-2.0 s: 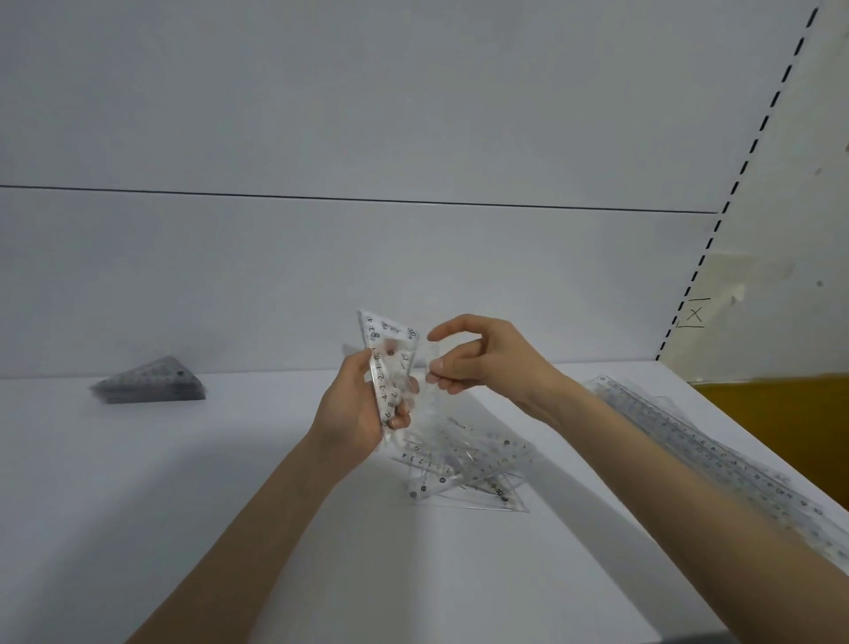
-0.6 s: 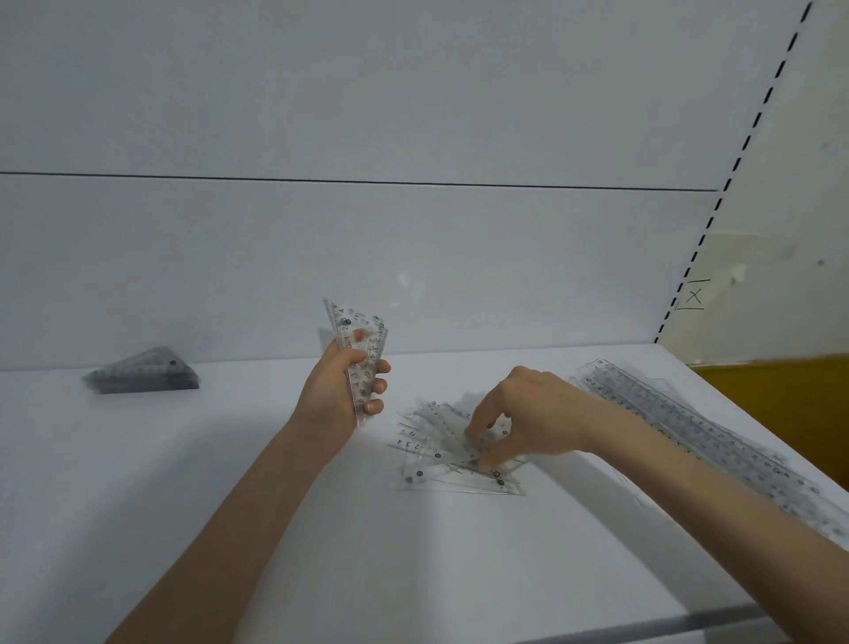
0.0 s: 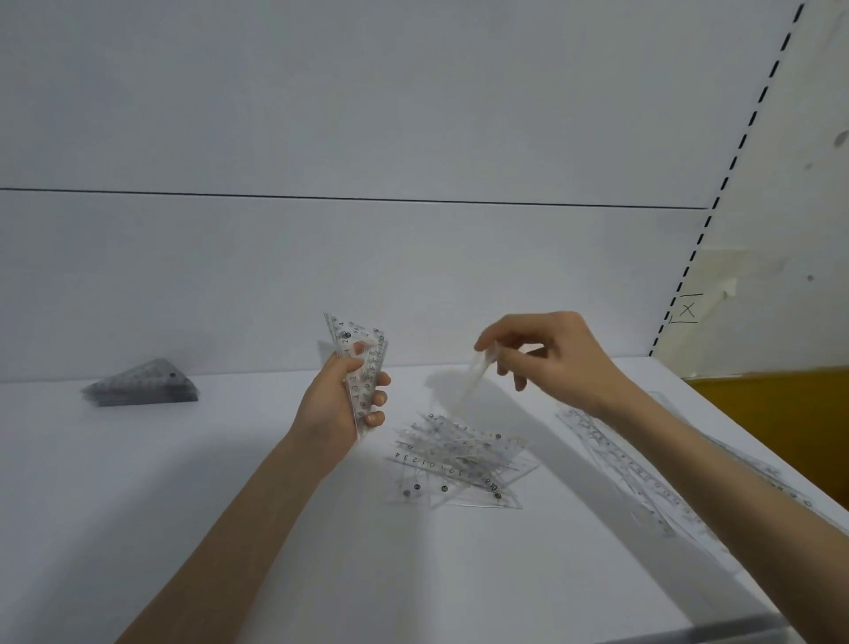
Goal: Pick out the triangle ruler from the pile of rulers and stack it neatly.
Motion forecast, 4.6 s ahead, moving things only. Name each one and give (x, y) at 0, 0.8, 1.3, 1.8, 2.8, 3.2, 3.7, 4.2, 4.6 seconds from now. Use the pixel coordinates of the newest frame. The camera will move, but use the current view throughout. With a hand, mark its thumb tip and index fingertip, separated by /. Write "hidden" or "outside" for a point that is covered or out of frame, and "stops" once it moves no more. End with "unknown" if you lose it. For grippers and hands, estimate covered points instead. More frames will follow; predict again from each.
stack of clear triangle rulers: (358, 364) (382, 369) (370, 366) (366, 369) (366, 367) (365, 366) (368, 367) (364, 367) (359, 366)
clear triangle ruler: (474, 376) (388, 362) hidden hidden hidden hidden hidden hidden hidden
clear triangle ruler: hidden hidden (475, 457) (474, 455) (396, 349) (375, 358) hidden hidden hidden
left hand: (363, 364)/(374, 348) (378, 347)/(415, 362) (361, 348)/(390, 358) (356, 353)/(385, 360) (360, 348)/(385, 352) (361, 344)/(397, 352) (357, 349)/(390, 357) (355, 351)/(383, 362) (349, 349)/(376, 355)
right hand: (497, 348)/(480, 352) (398, 339)/(395, 330) (421, 349)/(422, 347) (468, 443)/(469, 430) (409, 345)/(416, 350) (386, 360)/(392, 361) (397, 357)/(409, 363) (459, 464)/(455, 437) (465, 409)/(462, 418)

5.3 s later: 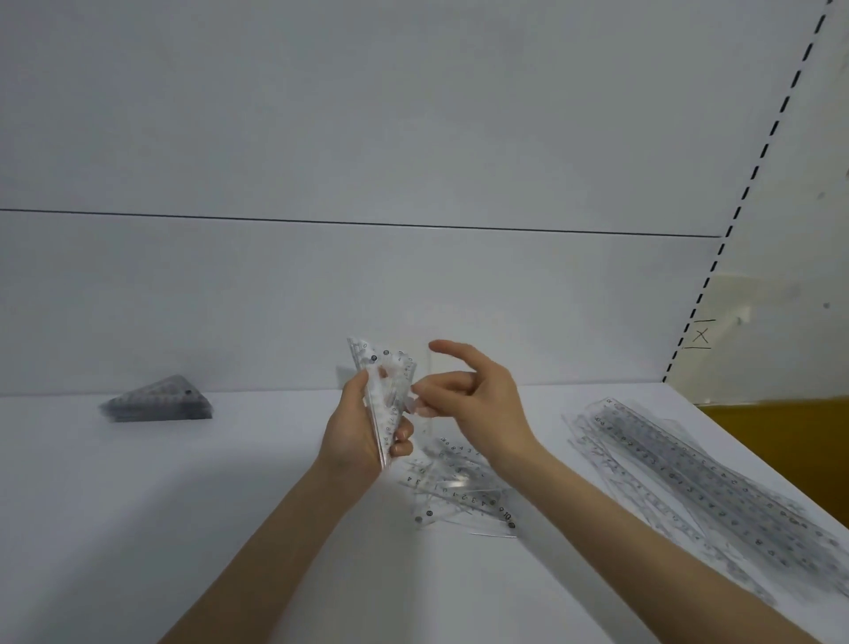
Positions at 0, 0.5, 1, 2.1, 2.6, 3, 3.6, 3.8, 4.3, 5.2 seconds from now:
stack of clear triangle rulers: (382, 389) (372, 391) (371, 390) (363, 386) (386, 388) (380, 392) (382, 390) (382, 391) (374, 389) (404, 396)
clear triangle ruler: (409, 381) (381, 385) hidden hidden hidden hidden hidden hidden hidden hidden
clear triangle ruler: hidden hidden (476, 475) (458, 372) (417, 382) (390, 388) hidden hidden hidden hidden
clear triangle ruler: hidden hidden hidden hidden hidden hidden (481, 475) (479, 473) (469, 428) (431, 390)
left hand: (374, 370)/(404, 378) (364, 368)/(406, 377) (380, 382)/(385, 371) (374, 373)/(378, 373) (378, 366)/(409, 375) (369, 365)/(411, 378) (385, 380)/(392, 374) (387, 381)/(396, 375) (380, 377)/(388, 374) (411, 378)/(444, 392)
right hand: (420, 389)/(426, 350) (380, 399)/(401, 360) (471, 449)/(468, 435) (481, 399)/(486, 398) (434, 402)/(430, 402) (403, 397)/(407, 400) (468, 461)/(474, 440) (474, 473)/(478, 448) (500, 423)/(484, 409) (432, 350)/(434, 354)

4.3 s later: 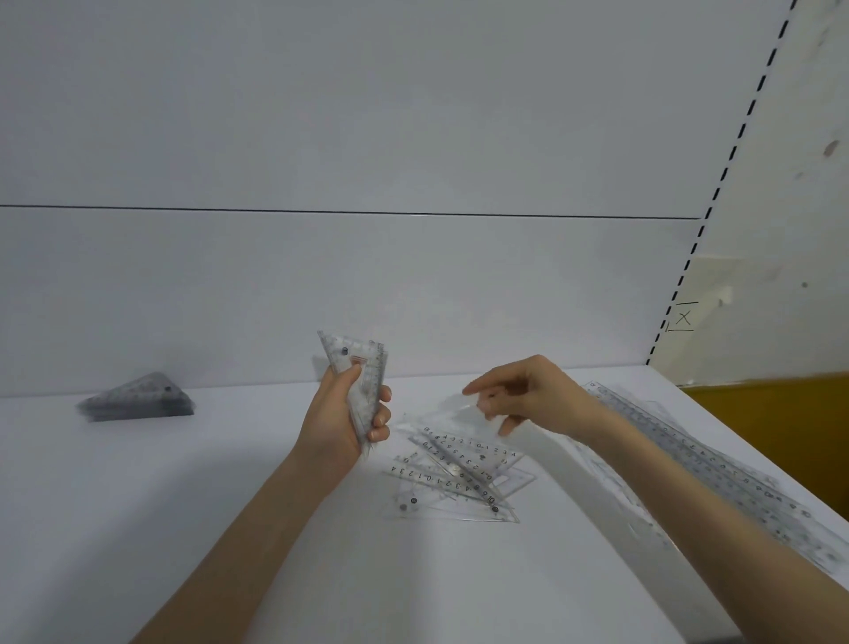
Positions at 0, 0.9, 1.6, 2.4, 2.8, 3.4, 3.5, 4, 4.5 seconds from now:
stack of clear triangle rulers: (357, 380) (385, 385) (375, 383) (367, 383) (362, 381) (366, 381) (373, 385) (390, 391) (375, 385)
clear triangle ruler: (452, 416) (412, 378) hidden hidden hidden hidden hidden hidden hidden
clear triangle ruler with black numbers: (479, 455) (479, 455) (479, 455) (462, 437) (456, 401) (466, 383) (465, 366) (400, 391) hidden
left hand: (362, 367)/(371, 364) (391, 367)/(426, 380) (385, 401)/(395, 367) (379, 398)/(388, 364) (376, 380)/(382, 361) (378, 378)/(384, 369) (382, 378)/(394, 379) (399, 408)/(416, 383) (383, 406)/(396, 374)
right hand: (483, 409)/(468, 396) (412, 338)/(414, 342) (440, 395)/(459, 400) (478, 445)/(468, 417) (478, 380)/(466, 372) (496, 339)/(482, 358) (491, 322)/(484, 342) (388, 344)/(396, 347) (450, 407)/(452, 408)

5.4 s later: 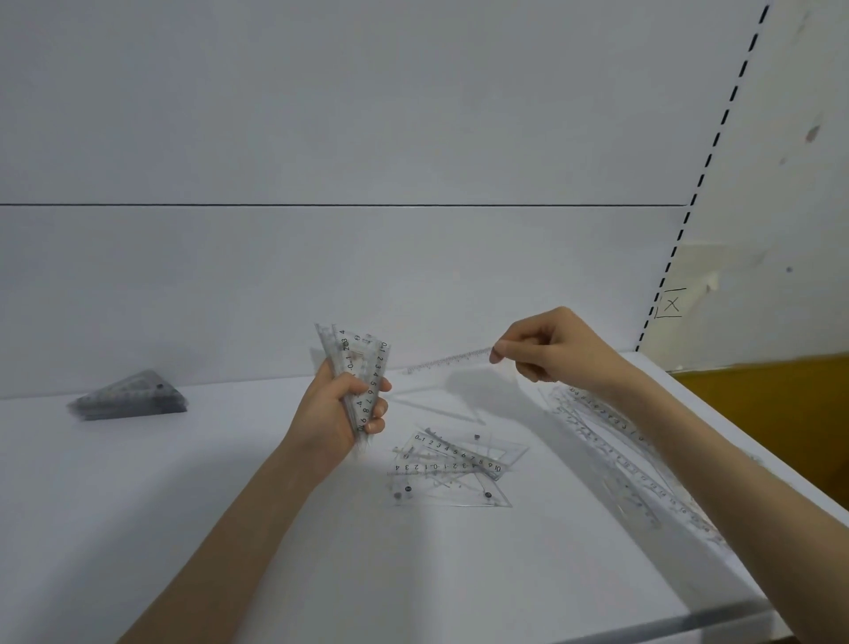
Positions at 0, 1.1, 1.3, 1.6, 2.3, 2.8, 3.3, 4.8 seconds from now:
clear triangle ruler: (454, 363) (379, 374) hidden hidden hidden hidden hidden hidden
clear triangle ruler with black numbers: (439, 457) (439, 457) (439, 457) (439, 457) (442, 440) (435, 361) (379, 375) hidden
left hand: (364, 391)/(373, 352) (387, 383)/(398, 364) (387, 404)/(395, 363) (374, 403)/(381, 358) (369, 399)/(374, 354) (359, 358)/(390, 360) (358, 358)/(395, 358) (372, 380)/(377, 354)
right hand: (498, 346)/(497, 363) (397, 356)/(410, 354) (393, 360)/(416, 353) (441, 443)/(459, 434) (471, 440)/(463, 432) (453, 370)/(450, 372) (399, 376)/(393, 385) (502, 451)/(492, 449)

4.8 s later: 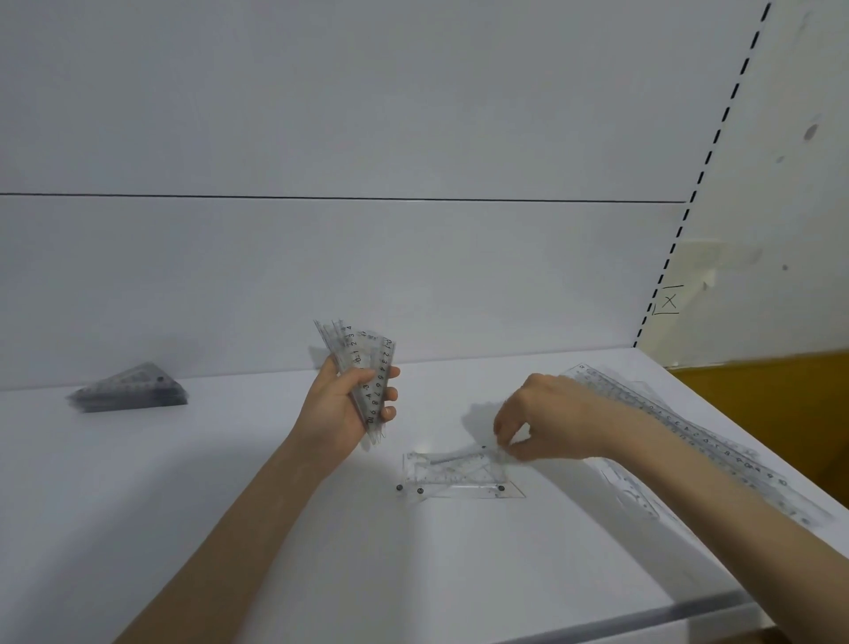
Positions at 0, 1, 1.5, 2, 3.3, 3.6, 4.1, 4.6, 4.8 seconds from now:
clear triangle ruler: (476, 458) (381, 356) hidden hidden hidden hidden hidden hidden hidden
clear triangle ruler: (464, 475) (464, 475) (464, 475) (463, 472) (386, 366) hidden hidden hidden hidden
clear triangle ruler: (442, 478) (442, 478) (442, 478) (442, 478) (442, 478) (442, 478) (446, 413) (386, 361) (380, 367)
left hand: (373, 373)/(379, 348) (366, 351)/(386, 332) (378, 359)/(395, 342) (373, 362)/(388, 344) (394, 381)/(399, 346) (385, 377)/(385, 345) (384, 369)/(378, 340) (375, 350)/(381, 341) (393, 363)/(380, 347)
right hand: (503, 444)/(493, 442) (396, 336)/(404, 332) (416, 336)/(426, 339) (484, 490)/(469, 459) (404, 347)/(410, 329) (457, 462)/(453, 436) (489, 427)/(492, 420) (388, 383)/(388, 391) (390, 389)/(394, 394)

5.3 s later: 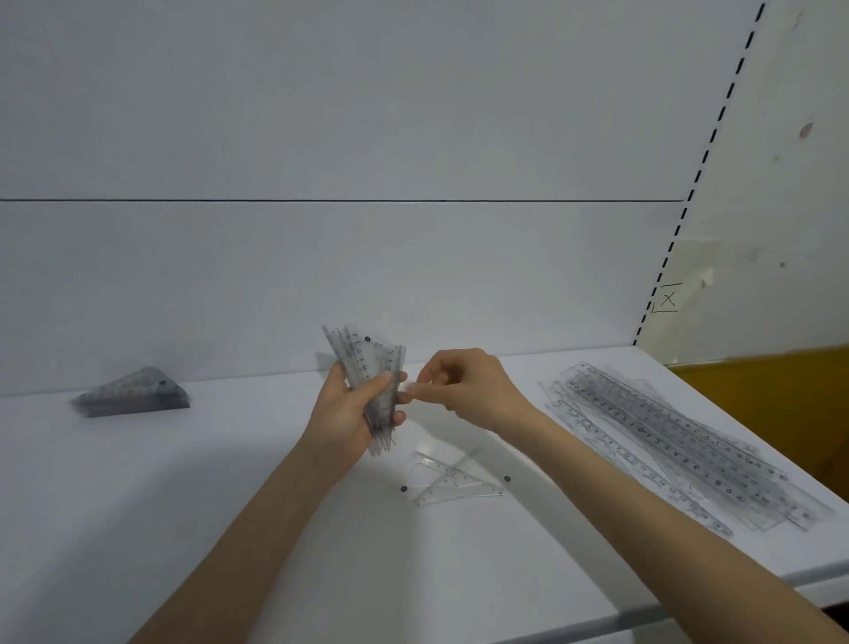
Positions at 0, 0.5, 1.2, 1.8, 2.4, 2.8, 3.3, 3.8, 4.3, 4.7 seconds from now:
stack of clear triangle rulers: (371, 377) (366, 375) (373, 377) (382, 377) (365, 370) (359, 370) (364, 371) (380, 376) (396, 455) (397, 477)
clear triangle ruler: (472, 478) (471, 475) (459, 373) (397, 368) hidden hidden hidden hidden hidden hidden
clear triangle ruler: (434, 478) (434, 478) (434, 478) (434, 478) (434, 478) (437, 473) (454, 496) (510, 577) (528, 617) (535, 527)
left hand: (390, 375)/(385, 355) (385, 371)/(381, 355) (399, 368)/(395, 354) (404, 384)/(409, 351) (391, 380)/(384, 348) (384, 377)/(376, 346) (389, 379)/(382, 346) (412, 384)/(399, 345) (433, 464)/(418, 416) (435, 476)/(418, 433)
right hand: (405, 392)/(420, 390) (492, 496)/(472, 450) (489, 361)/(486, 371) (413, 349)/(433, 362) (443, 495)/(412, 435) (434, 492)/(404, 448) (441, 513)/(424, 463) (504, 591)/(469, 507) (512, 628)/(477, 523) (537, 464)/(530, 469)

